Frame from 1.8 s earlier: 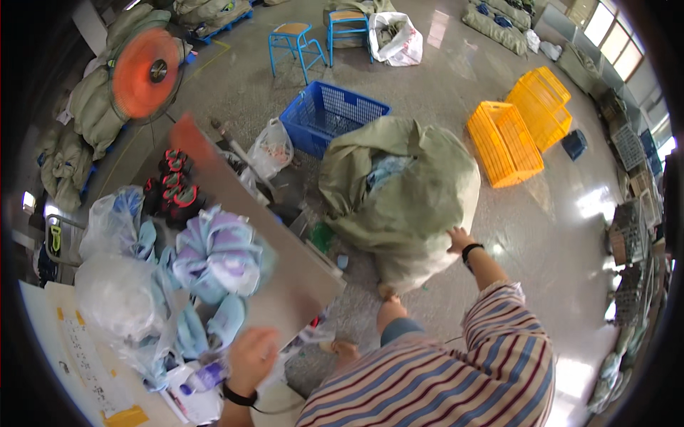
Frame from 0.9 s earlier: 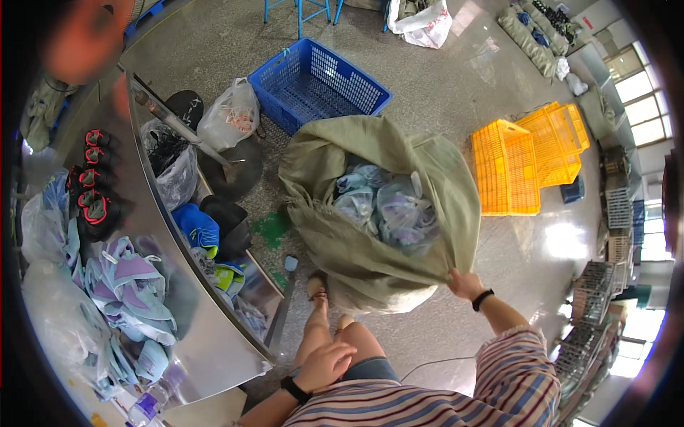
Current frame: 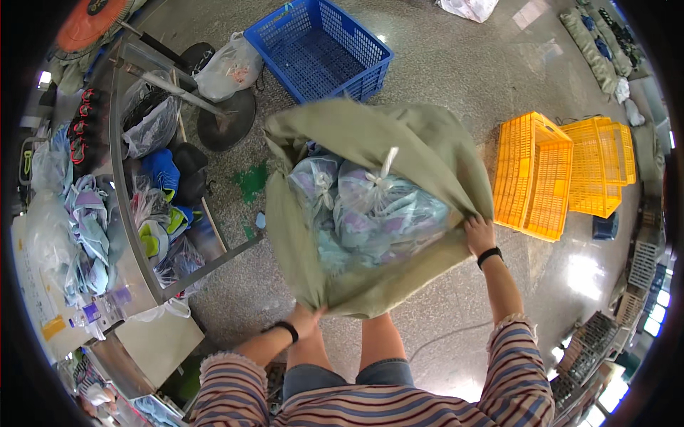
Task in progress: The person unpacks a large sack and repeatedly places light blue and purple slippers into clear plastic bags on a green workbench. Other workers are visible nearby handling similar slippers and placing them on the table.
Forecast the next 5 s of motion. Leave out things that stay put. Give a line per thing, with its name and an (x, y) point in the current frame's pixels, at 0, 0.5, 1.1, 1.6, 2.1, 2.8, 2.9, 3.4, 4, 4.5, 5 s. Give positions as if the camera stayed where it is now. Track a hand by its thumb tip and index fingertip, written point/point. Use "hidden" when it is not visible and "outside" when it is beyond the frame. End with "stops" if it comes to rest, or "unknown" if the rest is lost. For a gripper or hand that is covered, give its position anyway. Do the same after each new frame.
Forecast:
large green woven sack: (379, 208) (373, 217) (364, 217) (364, 217) (364, 217) (364, 217) (364, 217) (364, 217) hidden hidden hidden
knotted clear bag of slippers: (387, 213) (385, 218) (423, 220) (503, 273) (476, 311) (499, 305) (505, 322) hidden hidden hidden (108, 370)
untied clear bag of slippers: (340, 256) (340, 256) (340, 256) (340, 256) (357, 267) (185, 389) (115, 390) outside hidden hidden outside
left hand: (314, 327)/(319, 307) (345, 281)/(346, 264) (336, 294)/(339, 280) (370, 295)/(367, 270) (345, 297)/(349, 275) (171, 385)/(160, 366) (135, 420)/(124, 402) outside unknown
right hand: (469, 234)/(466, 222) (379, 180)/(375, 169) (475, 258)/(472, 248) (544, 326)/(547, 321) (523, 344)/(527, 339) (549, 361)/(553, 355) (568, 393)/(574, 383) unknown

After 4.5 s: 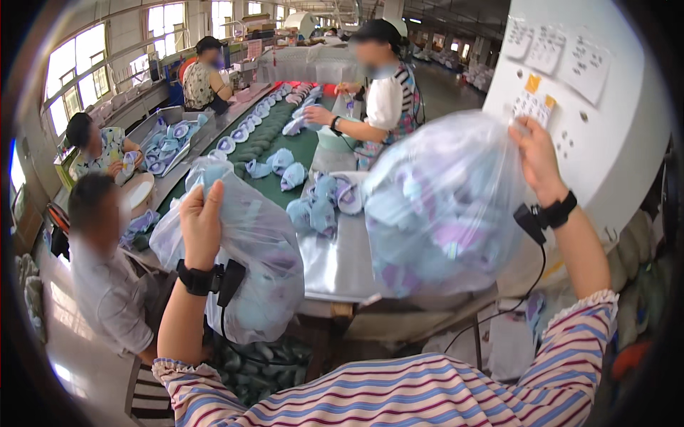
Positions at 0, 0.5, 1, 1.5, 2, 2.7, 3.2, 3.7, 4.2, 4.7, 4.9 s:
knotted clear bag of slippers: (447, 208) (440, 248) (403, 229) (403, 229) (418, 234) (402, 236) stops
untied clear bag of slippers: (240, 251) (295, 233) (297, 239) (291, 243) (294, 226) (310, 233) (314, 236) (314, 223) (313, 220) (309, 197) (308, 192)
left hand: (218, 183)/(217, 205) (298, 232)/(300, 240) (300, 273)/(301, 278) (311, 290)/(306, 288) (291, 241)/(286, 235) (304, 254)/(298, 246) (301, 253)/(300, 248) (251, 253)/(245, 253) (302, 257)/(293, 254) (324, 251)/(314, 252) (321, 262)/(314, 262)
right hand: (509, 127)/(510, 122) (477, 234)/(476, 232) (360, 185)/(358, 188) (330, 218)/(324, 221) (414, 235)/(380, 225) (353, 244)/(345, 238) (336, 214)/(328, 213) (348, 185)/(348, 186) (357, 224)/(354, 220) (336, 242)/(338, 233) (349, 241)/(353, 234)

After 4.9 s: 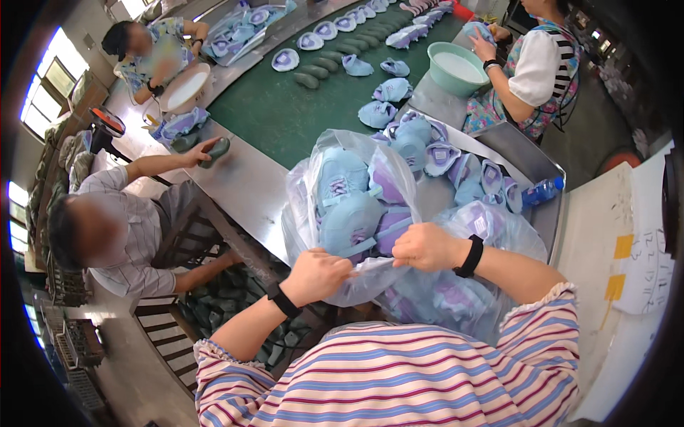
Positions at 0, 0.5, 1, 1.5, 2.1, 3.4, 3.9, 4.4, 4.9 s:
untied clear bag of slippers: (353, 216) (357, 222) (346, 230) stops
light blue and purple slipper: hidden (340, 177) (340, 177) (347, 179) (362, 182) (304, 196) (327, 162) (323, 164) (225, 75)
light blue and purple slipper: hidden (352, 221) (352, 221) (366, 256) (376, 239) (415, 230) (374, 200) (346, 177) hidden
left hand: (350, 272)/(341, 270) (335, 305)/(329, 302) (304, 285)/(306, 277) (336, 192)/(324, 172) (365, 191)/(347, 161) (284, 184)/(276, 175) (310, 180)/(319, 167) (322, 170)/(320, 161) (253, 76)/(238, 74)
right hand: (397, 263)/(407, 254) (420, 288)/(418, 284) (403, 295)/(376, 274) (390, 268)/(381, 259) (416, 246)/(402, 223) (428, 220)/(409, 200) (401, 188)/(370, 162) (374, 188)/(358, 161) (403, 232)/(387, 217)

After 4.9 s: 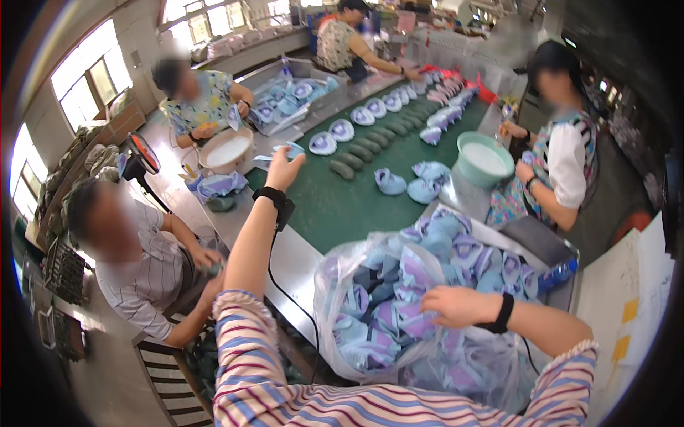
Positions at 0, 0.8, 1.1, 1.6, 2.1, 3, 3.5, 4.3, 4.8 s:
untied clear bag of slippers: (379, 307) (379, 307) (391, 293) (394, 293) (389, 297) (404, 312) (396, 334) stops
light blue and purple slipper: (283, 154) (302, 185) (302, 185) (302, 185) (302, 185) (302, 185) hidden hidden hidden
stack of light blue slippers: hidden hidden hidden hidden (386, 271) (339, 265) (367, 274) (398, 274) (421, 294)
left hand: (307, 159)/(291, 152) (404, 306)/(411, 271) (417, 328)/(431, 281) (409, 323)/(413, 288) (410, 323)/(403, 296) (313, 284)/(337, 268) (378, 308)/(371, 286) (355, 265)/(381, 257) (392, 308)/(395, 278)
right hand: (435, 324)/(422, 311) (410, 312)/(411, 274) (423, 293)/(425, 262) (448, 306)/(433, 295) (434, 324)/(426, 318) (449, 347)/(442, 341) (442, 268)/(442, 232) (433, 309)/(434, 293) (451, 338)/(453, 325)

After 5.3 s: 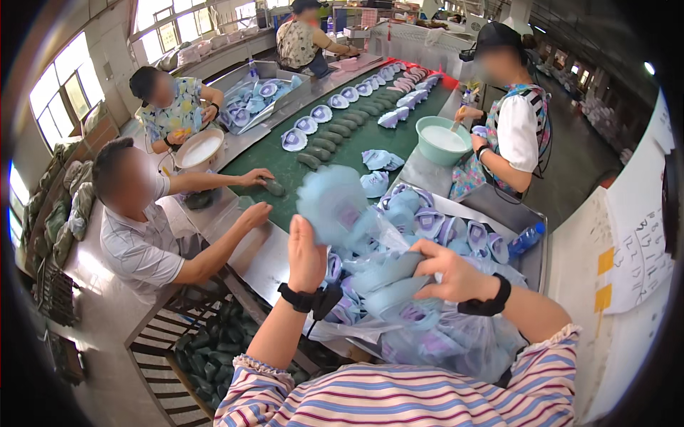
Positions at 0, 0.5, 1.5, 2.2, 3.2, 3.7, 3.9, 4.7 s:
untied clear bag of slippers: (358, 294) (358, 294) (362, 274) stops
stack of light blue slippers: (358, 235) (348, 206) (264, 152) (264, 152) (264, 152) (264, 152) (264, 152) hidden
light blue and purple slipper: hidden hidden hidden (360, 230) (369, 217) (405, 207) stops
light blue and purple slipper: hidden hidden hidden (387, 255) (420, 231) (441, 208) (455, 245) hidden
left hand: (302, 219)/(319, 205) (334, 211)/(329, 203) (360, 290)/(360, 271) (364, 231)/(350, 212) (357, 217)/(364, 204) (400, 198)/(401, 186) (372, 261)/(376, 249) (357, 302)/(367, 292)
right hand: (419, 295)/(417, 283) (384, 184)/(385, 182) (397, 242)/(395, 238) (409, 264)/(394, 255) (445, 243)/(435, 250) (467, 209)/(457, 204) (485, 229)/(476, 226) (414, 244)/(415, 240)

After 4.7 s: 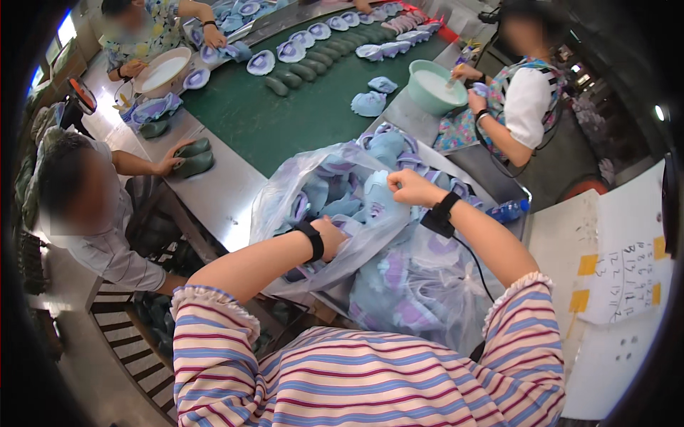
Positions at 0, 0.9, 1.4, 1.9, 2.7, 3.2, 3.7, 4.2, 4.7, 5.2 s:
untied clear bag of slippers: (326, 219) (326, 219) (326, 219) (326, 219) (326, 219) (326, 219) (336, 218) (330, 219) (330, 219) (319, 233)
light blue and purple slipper: (344, 227) (328, 175) (329, 174) (326, 149) (432, 171) (424, 169) (293, 135) (233, 69) (230, 75) (230, 75)
light blue and purple slipper: (382, 195) (406, 214) (380, 233) (373, 252) (456, 200) hidden hidden hidden hidden hidden
left hand: (326, 255)/(337, 242) (310, 208)/(320, 180) (303, 192)/(324, 175) (315, 162)/(335, 155) (431, 171)/(429, 160) (402, 175)/(404, 172) (282, 145)/(287, 140) (219, 72)/(204, 85) (285, 278)/(290, 236) (262, 308)/(259, 281)
right hand: (398, 197)/(400, 193) (423, 198)/(411, 165) (387, 245)/(381, 225) (399, 283)/(397, 274) (463, 195)/(471, 182) (438, 174)/(442, 154) (365, 279)/(357, 266) (373, 273)/(357, 264) (363, 246)/(364, 235) (325, 285)/(310, 252)

